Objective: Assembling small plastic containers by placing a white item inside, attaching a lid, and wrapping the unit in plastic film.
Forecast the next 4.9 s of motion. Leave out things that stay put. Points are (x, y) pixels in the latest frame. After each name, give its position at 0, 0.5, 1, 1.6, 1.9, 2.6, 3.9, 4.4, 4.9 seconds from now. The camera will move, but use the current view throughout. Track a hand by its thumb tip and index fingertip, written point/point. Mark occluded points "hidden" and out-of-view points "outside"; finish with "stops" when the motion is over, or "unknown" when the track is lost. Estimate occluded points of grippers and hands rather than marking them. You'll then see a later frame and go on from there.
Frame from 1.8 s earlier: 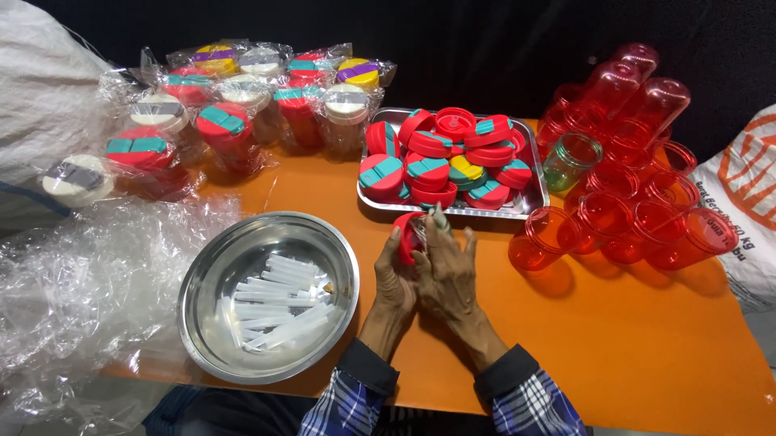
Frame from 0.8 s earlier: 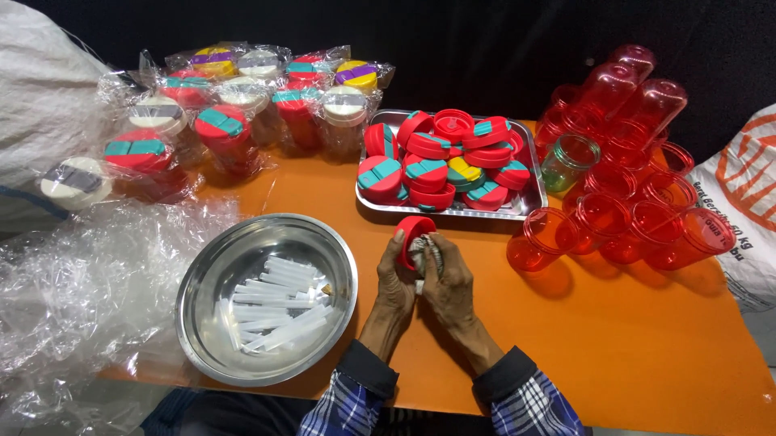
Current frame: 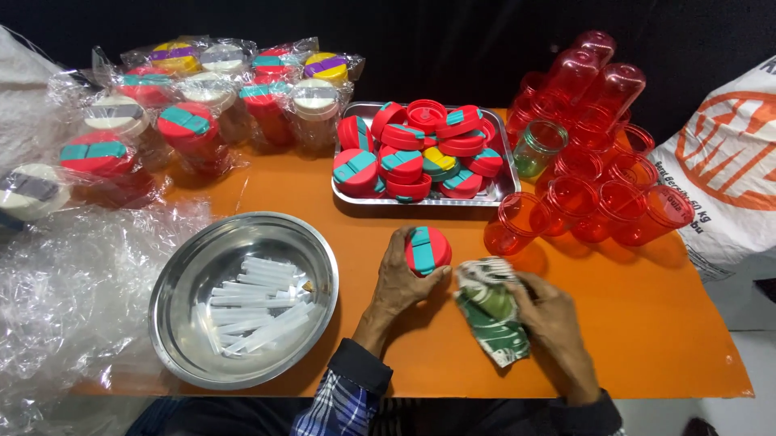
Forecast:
red lid with teal flip top: (427, 251) (428, 252) (411, 254) (411, 252) (413, 252) (403, 254) stops
green leaf-print cloth: (491, 308) (527, 304) stops
white plastic straw: hidden hidden hidden hidden hidden hidden (262, 246) (438, 217) (423, 231)
left hand: (448, 268)/(416, 230) (447, 265)/(420, 232) (390, 232)/(408, 257) (395, 237)/(398, 230) (392, 244)/(396, 228) (334, 301)/(347, 286) (265, 296)/(260, 265) (447, 303)/(399, 244) (419, 257)/(410, 241)
right hand: (510, 286)/(511, 277) (551, 284)/(570, 268) (402, 296)/(426, 233) (406, 270)/(426, 232) (412, 267)/(426, 233) (372, 267)/(367, 253) (284, 272)/(275, 252) (428, 228)/(430, 217) (410, 242)/(408, 233)

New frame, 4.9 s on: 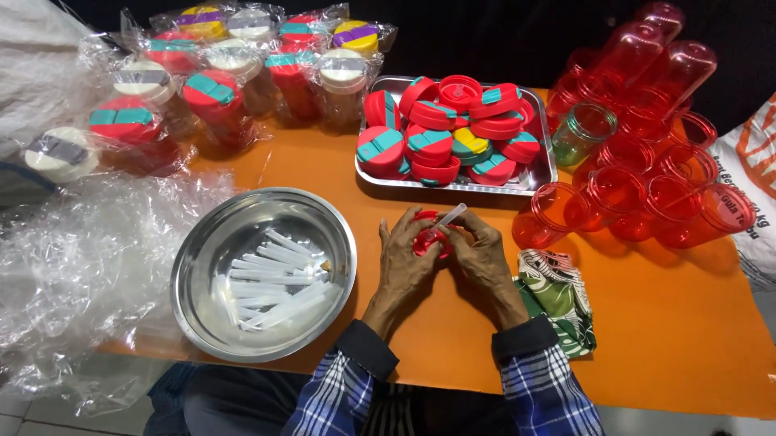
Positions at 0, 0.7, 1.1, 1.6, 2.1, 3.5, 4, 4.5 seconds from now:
right hand: (434, 228)/(433, 219) (432, 229)/(429, 220) (434, 230)/(434, 223) (433, 234)/(440, 234) (430, 238)/(432, 226) (427, 234)/(438, 235) (430, 235)/(439, 236) (427, 233)/(433, 230)

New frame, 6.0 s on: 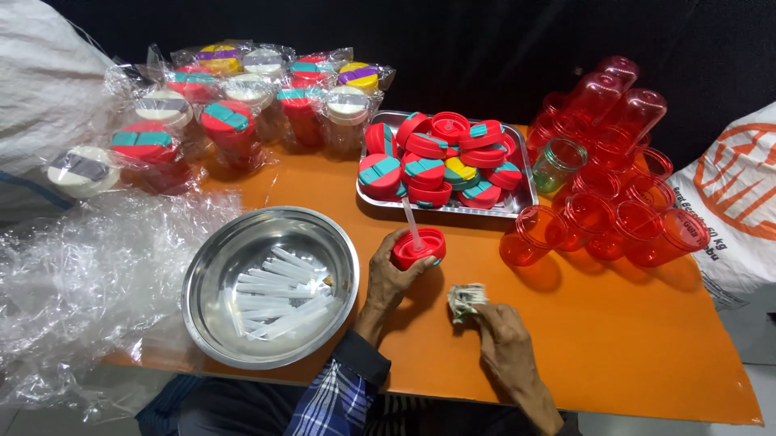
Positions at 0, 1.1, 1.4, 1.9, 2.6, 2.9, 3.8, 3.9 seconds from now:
green leaf-print cloth: (467, 303) (434, 218) (433, 221) (447, 212) (457, 227) (459, 228) (439, 214) (437, 216)
white plastic straw: (411, 222) hidden hidden hidden (439, 232) (443, 233) hidden hidden
left hand: (431, 260)/(408, 229) (422, 252)/(403, 229) (404, 234)/(411, 228) (432, 258)/(406, 219) (395, 230)/(406, 230) (404, 238)/(407, 230) (427, 254)/(396, 227) (427, 253)/(395, 227)
right hand: (479, 318)/(473, 309) (445, 246)/(430, 234) (444, 246)/(428, 236) (454, 243)/(440, 226) (462, 235)/(459, 215) (466, 232)/(459, 218) (453, 247)/(434, 232) (449, 243)/(428, 233)

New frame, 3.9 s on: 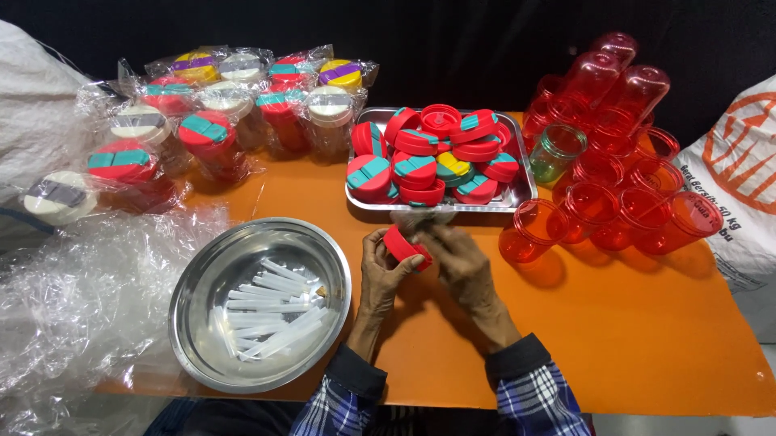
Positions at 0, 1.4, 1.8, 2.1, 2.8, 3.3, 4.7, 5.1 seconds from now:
red lid with teal flip top: (407, 247) (401, 246) (406, 246) (399, 245) (404, 217) (445, 216) (437, 224) (428, 225)
green leaf-print cloth: (423, 223) (476, 287) (524, 288) (506, 292) stops
white plastic straw: hidden (421, 225) (431, 227) (423, 226) (445, 227) hidden hidden hidden
translucent red cup: (529, 231) (529, 231) (529, 231) (529, 231) (443, 242) (443, 254) (429, 252) (425, 251)
left hand: (421, 257)/(388, 231) (383, 238)/(395, 231) (405, 246)/(391, 230) (392, 243)/(389, 233) (434, 236)/(379, 180) (463, 242)/(441, 188) (456, 254)/(414, 206) (448, 252)/(414, 206)
right hand: (443, 245)/(421, 236) (496, 291)/(481, 280) (533, 270)/(563, 248) (501, 237)/(559, 200) (419, 258)/(473, 204) (411, 259)/(462, 208) (466, 246)/(486, 211) (414, 258)/(422, 188)

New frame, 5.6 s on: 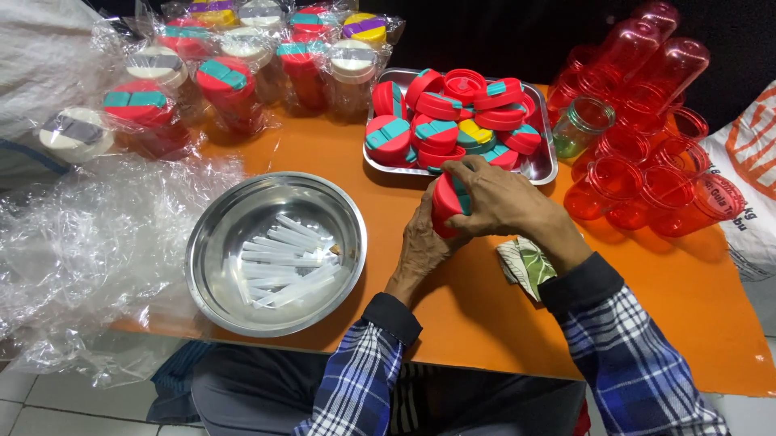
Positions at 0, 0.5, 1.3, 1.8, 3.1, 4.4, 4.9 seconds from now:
right hand: (449, 224)/(445, 167) (433, 217)/(465, 178) (435, 206)/(484, 187) (478, 228)/(438, 177) (455, 239)/(449, 154) (466, 236)/(485, 156) (458, 236)/(488, 158)

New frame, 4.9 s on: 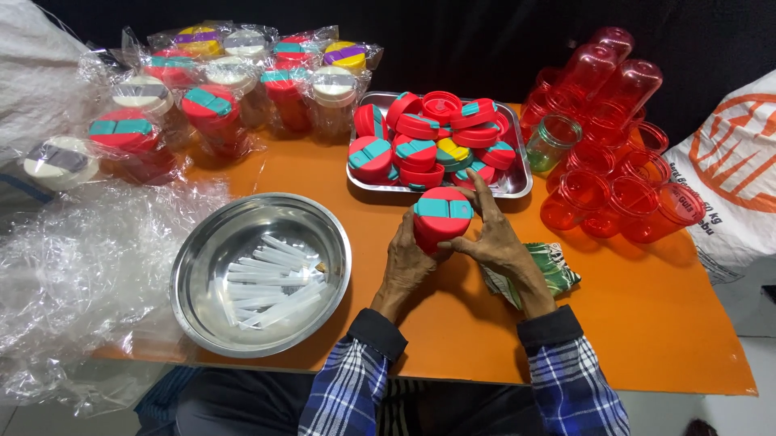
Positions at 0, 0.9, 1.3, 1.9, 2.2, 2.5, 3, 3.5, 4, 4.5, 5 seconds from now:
translucent red cup: (433, 241) (441, 238) (444, 230) (437, 228) stops
clear plastic bag: hidden hidden hidden hidden hidden hidden (96, 206) (206, 199) (304, 239) (341, 259) (358, 251)
left hand: (457, 243)/(424, 203) (449, 250)/(423, 200) (437, 270)/(418, 233) (330, 336)/(336, 328) (118, 291)/(9, 294) (88, 289)/(43, 291) (54, 289)/(42, 284) (102, 276)/(93, 264) (231, 252)/(225, 252) (235, 247)/(242, 238) (233, 245)/(255, 249)
right hand: (442, 245)/(468, 170) (424, 247)/(449, 207) (414, 245)/(444, 214) (369, 284)/(370, 271) (201, 299)/(182, 257) (130, 268)/(127, 238) (145, 191)/(184, 162) (276, 181)/(296, 196) (366, 194)/(366, 212) (420, 194)/(408, 237) (493, 191)/(436, 199)

